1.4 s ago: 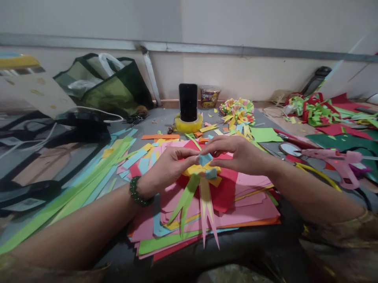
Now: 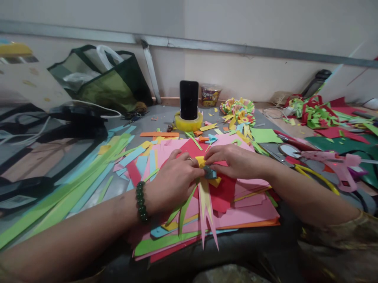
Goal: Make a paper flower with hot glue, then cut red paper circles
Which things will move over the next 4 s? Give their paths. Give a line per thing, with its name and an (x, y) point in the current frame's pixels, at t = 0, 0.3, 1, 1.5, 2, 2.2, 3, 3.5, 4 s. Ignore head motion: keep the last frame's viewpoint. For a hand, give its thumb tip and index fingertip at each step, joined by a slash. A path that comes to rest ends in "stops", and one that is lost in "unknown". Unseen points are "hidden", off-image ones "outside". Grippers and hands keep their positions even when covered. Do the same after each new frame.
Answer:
left hand: (197, 177)/(199, 183) (196, 178)/(198, 184) (197, 179)/(198, 184) (197, 180)/(197, 185) (189, 178)/(197, 177) (189, 178)/(197, 177) (186, 178)/(194, 176) stops
right hand: (209, 167)/(202, 173) (212, 160)/(203, 161) (214, 161)/(206, 164) (218, 160)/(206, 168) (216, 165)/(206, 176) (216, 165)/(206, 175) (213, 167)/(207, 176) (212, 165)/(203, 174) (215, 165)/(205, 176)

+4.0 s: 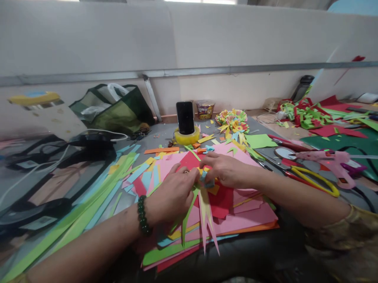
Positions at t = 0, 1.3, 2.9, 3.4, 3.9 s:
yellow paper flower with ribbon tails: (206, 181) (212, 191) (203, 181) stops
pink hot glue gun: (333, 164) (333, 164) (332, 160) (262, 151) hidden
left hand: (186, 190)/(196, 188) (198, 195)/(194, 197) (199, 204)/(192, 209) (193, 206)/(195, 213) (198, 206)/(195, 215)
right hand: (214, 174)/(205, 185) (224, 183)/(216, 180) (311, 157)/(338, 173) (253, 159)/(249, 161) unknown

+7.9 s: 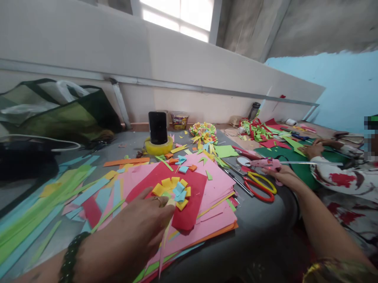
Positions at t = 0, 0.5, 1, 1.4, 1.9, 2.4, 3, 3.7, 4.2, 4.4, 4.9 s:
orange folded paper petal: (193, 167) (193, 167) (193, 167) (192, 169) (196, 155) (183, 163) hidden hidden (198, 164) stops
light blue folded paper petal: (184, 169) (184, 169) (184, 169) (184, 169) (184, 169) (184, 169) (183, 170) hidden hidden hidden (170, 178)
left hand: (162, 219)/(167, 227) (159, 222)/(165, 228) (168, 229)/(165, 233) (168, 230)/(167, 233) (169, 230)/(165, 234) (163, 234)/(162, 235) (163, 235)/(164, 234) (170, 235)/(166, 229) (171, 227)/(170, 219) (174, 194)/(173, 178) (168, 183)/(169, 193)
right hand: (257, 170)/(273, 177) (276, 174)/(283, 186) (210, 156)/(211, 161) (190, 164)/(194, 166) (199, 158)/(194, 154) (189, 164)/(184, 160) (182, 168)/(187, 165) (181, 166)/(175, 158) (190, 151)/(185, 149) (186, 152)/(183, 150) (169, 180)/(165, 177)

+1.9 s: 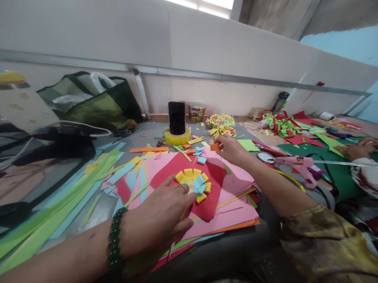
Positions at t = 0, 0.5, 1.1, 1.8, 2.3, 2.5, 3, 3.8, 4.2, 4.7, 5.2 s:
orange folded paper petal: (215, 147) (204, 153) hidden hidden (218, 156) stops
light blue folded paper petal: (202, 160) (202, 160) (201, 161) hidden hidden hidden (191, 167) (193, 159) (187, 165) (192, 172) (192, 178)
left hand: (189, 215)/(186, 219) (184, 217)/(183, 219) (184, 218)/(185, 218) (190, 220)/(186, 214) (191, 212)/(189, 205) (195, 183)/(192, 168) (190, 171)/(189, 181) (189, 201)/(185, 210) (188, 209)/(185, 211) (190, 215)/(188, 205) (189, 214)/(181, 213)
right hand: (217, 151)/(212, 145) (208, 155)/(203, 151) (200, 159)/(204, 157) (198, 157)/(193, 149) (209, 143)/(203, 140) (206, 142)/(203, 140) (191, 169)/(188, 165) (193, 159)/(194, 154) (187, 164)/(188, 161) (189, 168)/(190, 167) (192, 174)/(190, 174)

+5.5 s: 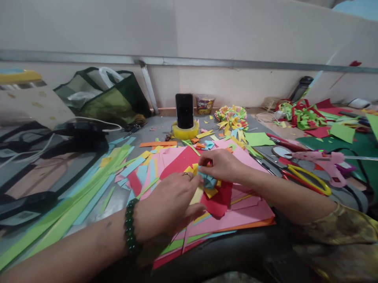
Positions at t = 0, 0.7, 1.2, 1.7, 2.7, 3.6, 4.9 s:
pink hot glue gun: (328, 164) (328, 164) (328, 164) (328, 164) (328, 164) (328, 164) (352, 147)
light blue folded paper petal: (202, 174) (202, 173) (201, 173) (201, 173) (200, 173) (208, 181) (208, 181)
left hand: (201, 207)/(194, 194) (204, 210)/(197, 193) (205, 211)/(196, 192) (204, 212)/(194, 194) (203, 212)/(192, 196) (185, 195)/(187, 201) (187, 196)/(186, 208)
right hand: (201, 169)/(199, 168) (217, 166)/(206, 173) (216, 173)/(202, 184) (211, 174)/(202, 182) (211, 174)/(199, 181) (213, 169)/(212, 171) (318, 144)/(321, 158)

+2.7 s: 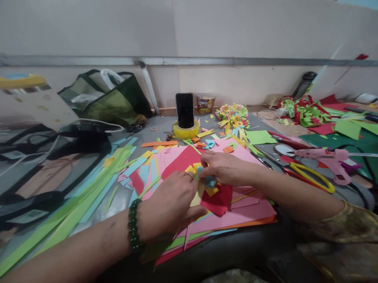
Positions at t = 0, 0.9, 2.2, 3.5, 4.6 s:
pink hot glue gun: (332, 161) (332, 161) (357, 144) (222, 164) (228, 163)
light blue folded paper petal: (201, 172) (209, 179) stops
left hand: (204, 210)/(193, 195) (187, 194)/(188, 200) (188, 195)/(187, 207) (187, 199)/(192, 206) (186, 200)/(192, 206)
right hand: (212, 174)/(200, 180) (214, 168)/(213, 170) (321, 142)/(324, 156) (213, 177)/(234, 177) (216, 175)/(227, 174)

